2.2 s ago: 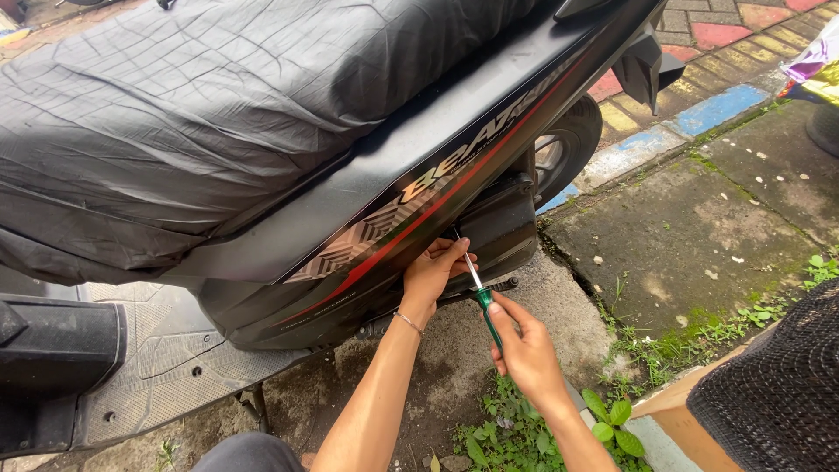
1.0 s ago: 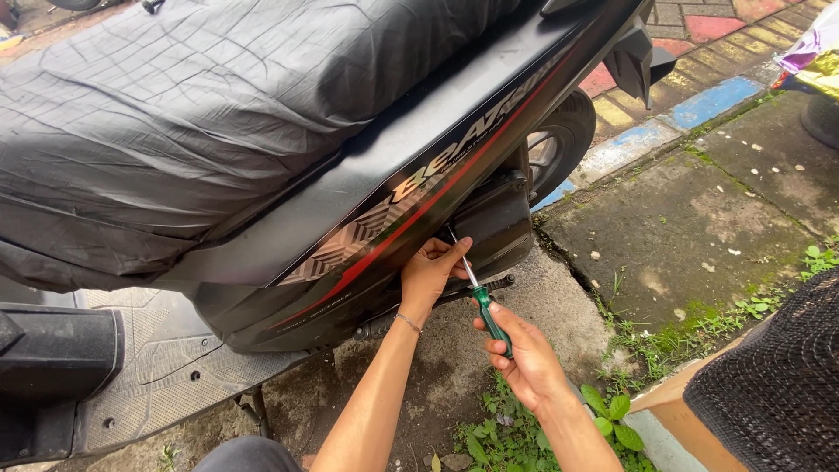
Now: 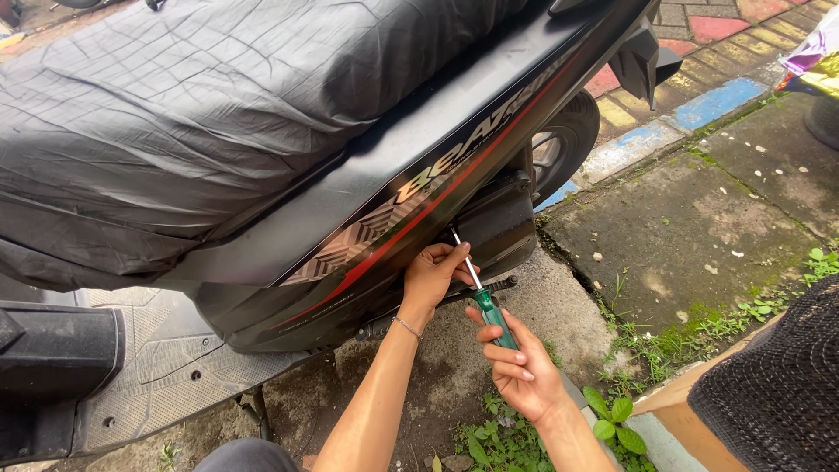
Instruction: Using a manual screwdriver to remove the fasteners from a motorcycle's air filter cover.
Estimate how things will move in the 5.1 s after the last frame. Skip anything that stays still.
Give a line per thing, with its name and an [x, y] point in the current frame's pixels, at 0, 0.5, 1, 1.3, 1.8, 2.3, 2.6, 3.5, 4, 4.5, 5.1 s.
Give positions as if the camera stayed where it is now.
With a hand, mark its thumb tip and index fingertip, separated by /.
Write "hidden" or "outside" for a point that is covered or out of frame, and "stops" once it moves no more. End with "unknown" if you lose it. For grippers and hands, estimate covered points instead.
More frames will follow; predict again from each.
right hand: [506, 316]/[470, 310] [504, 312]/[481, 307] [486, 324]/[493, 300] [510, 310]/[478, 310] [509, 315]/[477, 308] [516, 322]/[477, 317] [514, 322]/[486, 313] [511, 320]/[476, 315] [505, 321]/[477, 313] [484, 335]/[495, 300] [505, 321]/[483, 315]

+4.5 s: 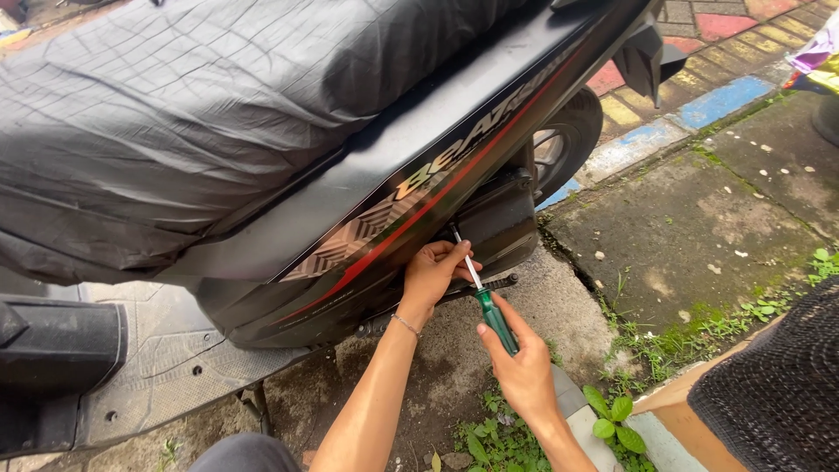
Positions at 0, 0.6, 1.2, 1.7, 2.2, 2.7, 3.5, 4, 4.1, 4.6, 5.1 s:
left hand: [469, 243]/[472, 258] [468, 243]/[476, 255] [475, 244]/[482, 261] [470, 243]/[480, 260] [481, 255]/[476, 272] [473, 251]/[485, 263] [471, 251]/[485, 261] [479, 255]/[485, 263] [478, 255]/[484, 262] [472, 249]/[484, 261] [468, 247]/[483, 258]
right hand: [483, 332]/[494, 298] [504, 319]/[482, 312] [496, 322]/[502, 289] [507, 320]/[477, 315] [501, 322]/[489, 316] [522, 316]/[492, 312] [510, 316]/[481, 308] [494, 324]/[499, 293] [495, 324]/[499, 293] [515, 320]/[484, 316] [501, 325]/[495, 308]

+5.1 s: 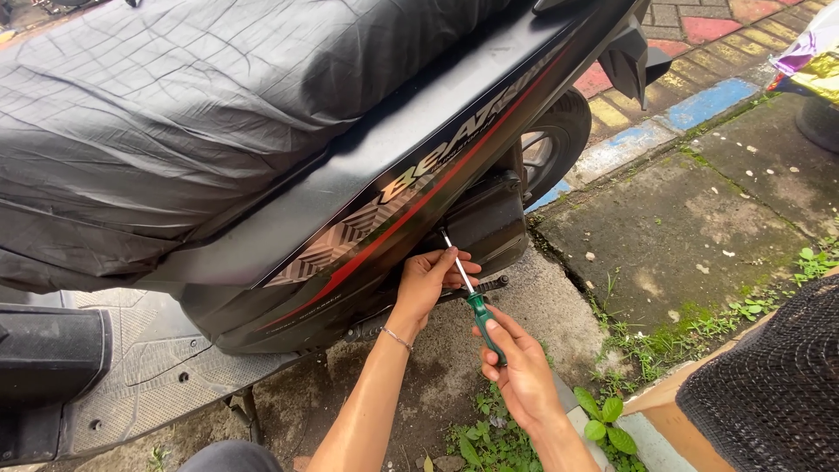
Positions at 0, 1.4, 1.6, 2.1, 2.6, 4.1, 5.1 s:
green-handled screwdriver: [476, 302] [477, 301] [476, 301] [473, 302] [475, 302] [475, 303] [490, 314]
left hand: [456, 248]/[472, 259] [460, 249]/[463, 270] [461, 250]/[458, 266] [461, 251]/[463, 264] [467, 252]/[468, 267] [444, 248]/[443, 224] [455, 249]/[460, 239]
right hand: [490, 327]/[484, 309] [484, 332]/[484, 314] [478, 334]/[483, 310] [506, 324]/[473, 319] [480, 334]/[483, 307] [488, 333]/[485, 310] [503, 348]/[501, 319]

